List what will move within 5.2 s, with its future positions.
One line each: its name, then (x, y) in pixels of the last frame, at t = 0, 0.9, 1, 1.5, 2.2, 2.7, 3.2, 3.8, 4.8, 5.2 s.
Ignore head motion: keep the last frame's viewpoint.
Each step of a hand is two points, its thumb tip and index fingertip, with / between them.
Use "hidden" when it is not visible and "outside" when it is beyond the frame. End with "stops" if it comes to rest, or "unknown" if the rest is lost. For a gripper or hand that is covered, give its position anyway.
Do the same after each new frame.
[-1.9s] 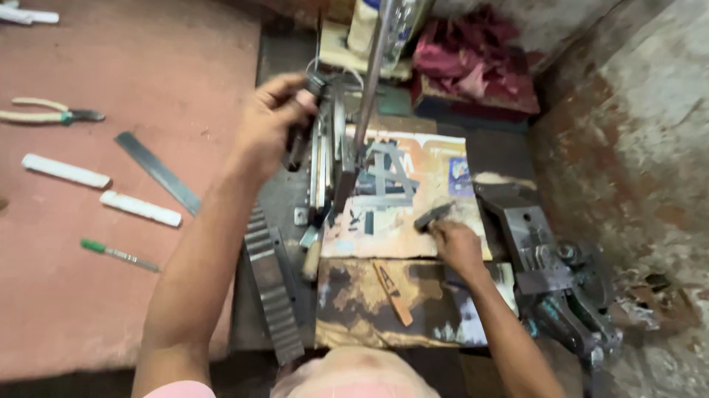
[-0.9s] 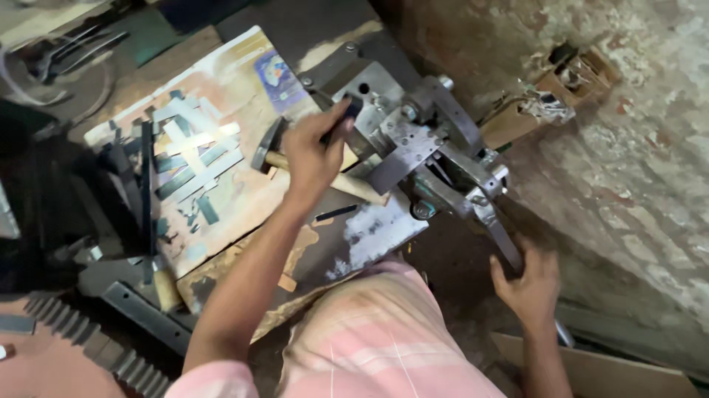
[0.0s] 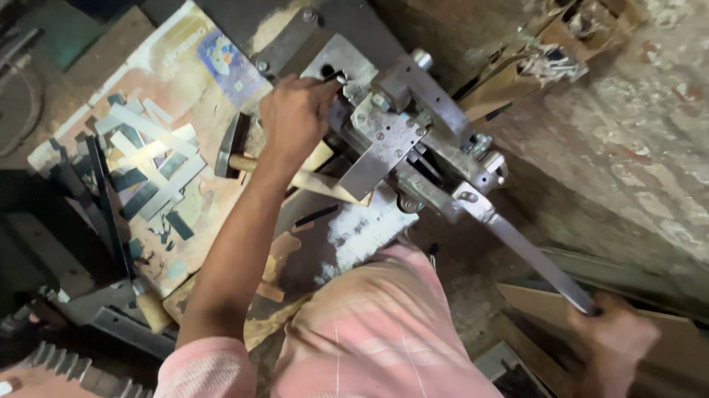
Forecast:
bent dark steel strip: (321, 84) (303, 81) (304, 82) (332, 248) (205, 334) (220, 305) (251, 300) (257, 283) (285, 296) (287, 283)
orange and white template block marked A: (267, 290) (267, 290) (267, 290) (260, 289) (250, 288) (270, 252) (266, 307) (268, 293) (301, 302) (297, 292)
long steel lever of bending machine: (538, 262) (537, 267) (545, 272) (490, 263) stops
left hand: (326, 97)/(338, 84) (319, 102)/(334, 95) (319, 102)/(335, 94) (324, 261)/(321, 258) (210, 359)/(192, 352) (220, 329)/(209, 308) (247, 327)/(229, 306) (239, 318)/(236, 292) (306, 298)/(293, 281) (294, 305)/(275, 282)
right hand: (574, 296)/(605, 304) (560, 294)/(582, 297) (571, 304)/(594, 312) (426, 265)/(428, 237) (247, 277)/(221, 281) (287, 258)/(267, 246) (292, 299)/(254, 312) (291, 279)/(277, 246) (310, 319)/(274, 282) (321, 294)/(296, 265)

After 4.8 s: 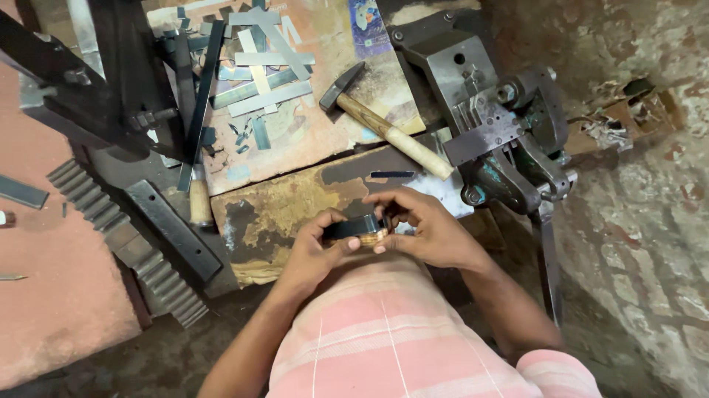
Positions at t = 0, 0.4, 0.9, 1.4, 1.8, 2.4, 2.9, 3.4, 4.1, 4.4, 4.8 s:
wooden-handled hammer: (383, 128) (383, 128) (383, 128) (383, 128) (383, 128) (383, 128) (383, 128) (383, 128) (383, 128) (383, 128) (345, 103)
bent dark steel strip: (352, 227) (354, 220) (357, 223) (354, 217) (349, 223) (365, 243) (372, 239) (347, 237) (283, 231) (207, 262) (115, 265)
orange and white template block marked A: (360, 240) (356, 233) (359, 236) (359, 228) (352, 235) (373, 250) (373, 247) (352, 247) (291, 240) (214, 267) (123, 265)
left hand: (360, 242)/(351, 226) (345, 245)/(342, 215) (345, 245)/(342, 217) (326, 254)/(321, 220) (315, 249)/(310, 221) (368, 259)/(368, 241) (376, 256)/(376, 240) (344, 264)/(340, 222) (258, 276)/(247, 244) (193, 267)/(199, 240) (121, 265)/(124, 258)
right hand: (378, 249)/(365, 202) (383, 240)/(373, 206) (381, 246)/(370, 208) (400, 223)/(389, 193) (398, 229)/(389, 207) (386, 256)/(386, 246) (384, 242)/(383, 238) (372, 233)/(369, 210) (327, 210)/(320, 185) (263, 233)/(238, 196) (327, 99)/(336, 84)

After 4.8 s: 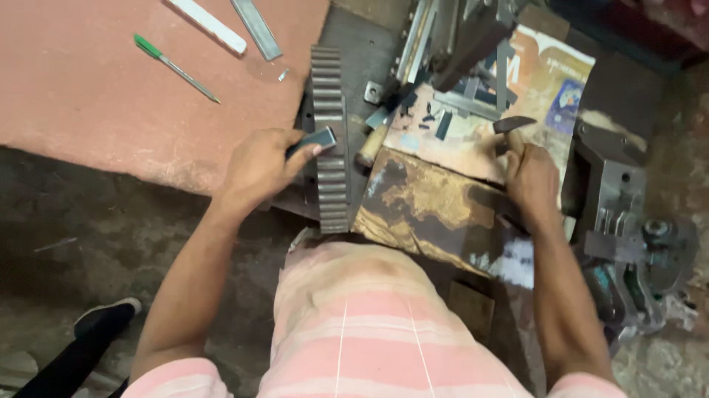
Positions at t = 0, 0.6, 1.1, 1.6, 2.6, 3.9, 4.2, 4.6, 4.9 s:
wooden-handled hammer: (526, 171) (395, 172) (440, 220) (536, 290) (462, 250) (536, 277) stops
bent dark steel strip: (305, 145) (315, 154) (316, 153) (459, 209) (424, 216) (450, 241) (463, 255) (477, 287) (510, 314)
orange and white template block marked A: (314, 150) (321, 154) (327, 157) (458, 214) (428, 217) (452, 237) (465, 251) (476, 290) (514, 317)
left hand: (318, 151)/(307, 145) (328, 158)/(315, 157) (330, 165)/(323, 155) (452, 218)/(465, 199) (439, 221)/(442, 208) (445, 242)/(456, 229) (461, 255)/(471, 236) (498, 302)/(507, 271) (540, 319)/(554, 289)
right hand: (509, 157)/(523, 153) (385, 171)/(386, 144) (411, 200)/(423, 190) (501, 267)/(514, 269) (466, 264)/(470, 266) (461, 250)/(470, 235) (479, 264)/(484, 250) (516, 292)/(505, 273) (555, 292)/(522, 275)

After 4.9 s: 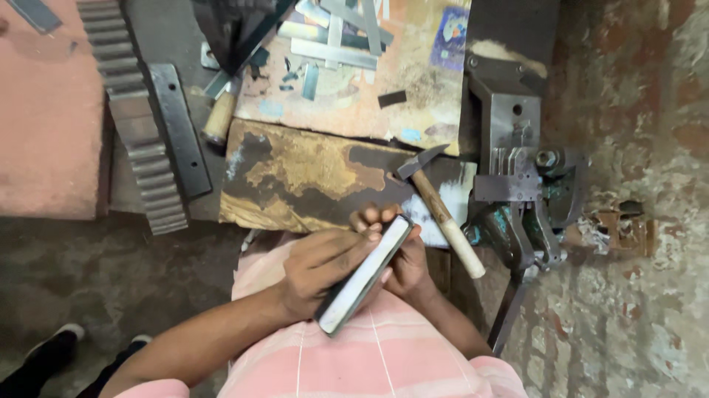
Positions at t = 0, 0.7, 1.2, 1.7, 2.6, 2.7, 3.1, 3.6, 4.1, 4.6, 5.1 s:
wooden-handled hammer: (440, 212) (440, 212) (440, 212) (440, 212) (460, 193) (512, 181) (559, 159) (485, 184) (436, 167) stops
bent dark steel strip: (361, 273) (363, 262) (360, 208) (358, 226) (347, 240) (351, 240) (357, 243) (347, 224) (322, 250) (352, 240) (329, 201)
orange and white template block marked A: (366, 275) (368, 266) (359, 220) (368, 252) (358, 242) (362, 241) (367, 244) (357, 229) (331, 254) (348, 255) (329, 200)
left hand: (385, 272)/(381, 237) (345, 239)/(351, 210) (355, 219)/(359, 193) (358, 238)/(378, 214) (350, 215)/(360, 208) (356, 217)/(367, 209) (360, 221)/(370, 220) (346, 196)/(367, 206) (328, 219)/(351, 234) (344, 249)/(352, 235) (345, 211)/(348, 192)
right hand: (417, 233)/(386, 223) (422, 230)/(387, 217) (348, 224)/(368, 202) (349, 241)/(372, 215) (454, 208)/(468, 202) (489, 197)/(511, 196) (546, 162)/(589, 137) (468, 193)/(481, 169) (354, 222)/(336, 207) (370, 248)/(356, 219) (351, 216)/(361, 191)

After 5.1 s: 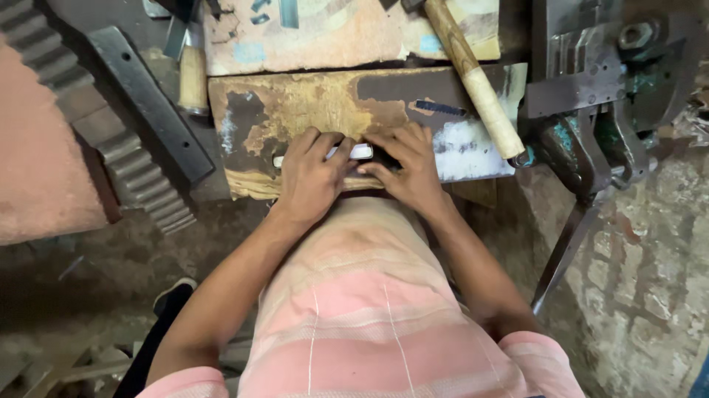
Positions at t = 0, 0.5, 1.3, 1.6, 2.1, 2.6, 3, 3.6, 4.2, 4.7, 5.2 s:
bent dark steel strip: (330, 156) (328, 169) (332, 168) (370, 181) (431, 236) (424, 226) (431, 198) (603, 25) (588, 29) outside (247, 230)
orange and white template block marked A: (330, 154) (328, 162) (332, 163) (369, 176) (441, 233) (418, 240) (461, 200) (609, 0) (599, 16) outside (369, 129)
long steel lever of bending machine: (559, 260) (559, 260) (559, 260) (559, 260) (559, 260) (559, 260) (559, 260) (525, 282) (512, 318) (549, 269) hidden
left hand: (353, 165)/(352, 140) (311, 175)/(311, 151) (310, 177)/(311, 153) (357, 200)/(347, 186) (425, 295)/(417, 245) (446, 222)/(438, 163) (443, 214)/(431, 191) (575, 52)/(612, 48) (570, 68)/(580, 60) outside (200, 202)/(207, 173)
right hand: (362, 169)/(369, 136) (367, 170)/(371, 149) (368, 167)/(373, 148) (411, 163)/(399, 142) (492, 170)/(438, 168) (431, 202)/(424, 165) (470, 194)/(476, 174) (513, 305)/(530, 313) (512, 341)/(530, 355) (538, 295)/(566, 288) (201, 17)/outside

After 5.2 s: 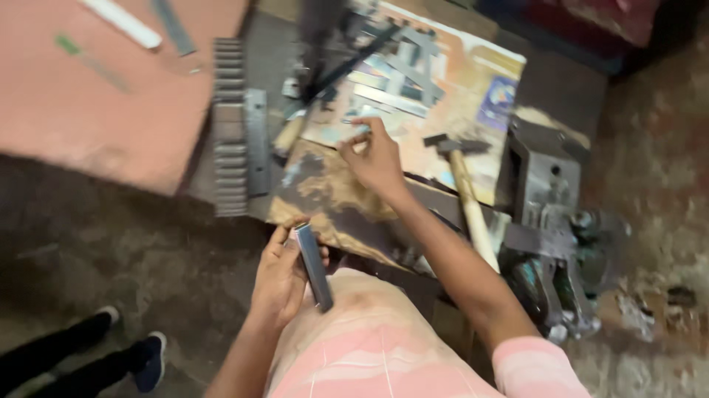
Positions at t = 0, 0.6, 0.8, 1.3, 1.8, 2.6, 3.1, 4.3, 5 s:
bent dark steel strip: (314, 266) (203, 266) (200, 262) (266, 273) (353, 267) (351, 270) (353, 268) (335, 266) (325, 272)
orange and white template block marked A: (417, 222) (218, 274) (212, 267) (272, 270) (360, 264) hidden hidden hidden hidden
flat file with wooden handle: (332, 83) (332, 83) (332, 83) (411, 180) (398, 235) (388, 255) (392, 264) (383, 252) (345, 230)
left hand: (297, 235)/(305, 221) (215, 245)/(203, 223) (218, 244)/(207, 239) (281, 279)/(273, 269) (363, 268)/(354, 264) (374, 262)/(366, 256) (371, 264)/(368, 249) (353, 260)/(348, 248) (346, 266)/(340, 254)
right hand: (343, 145)/(356, 124) (348, 127)/(349, 109) (308, 144)/(335, 116) (377, 239)/(388, 233) (409, 286)/(410, 287) (412, 301)/(408, 316) (411, 300)/(413, 314) (401, 292)/(401, 304) (373, 268)/(380, 279)

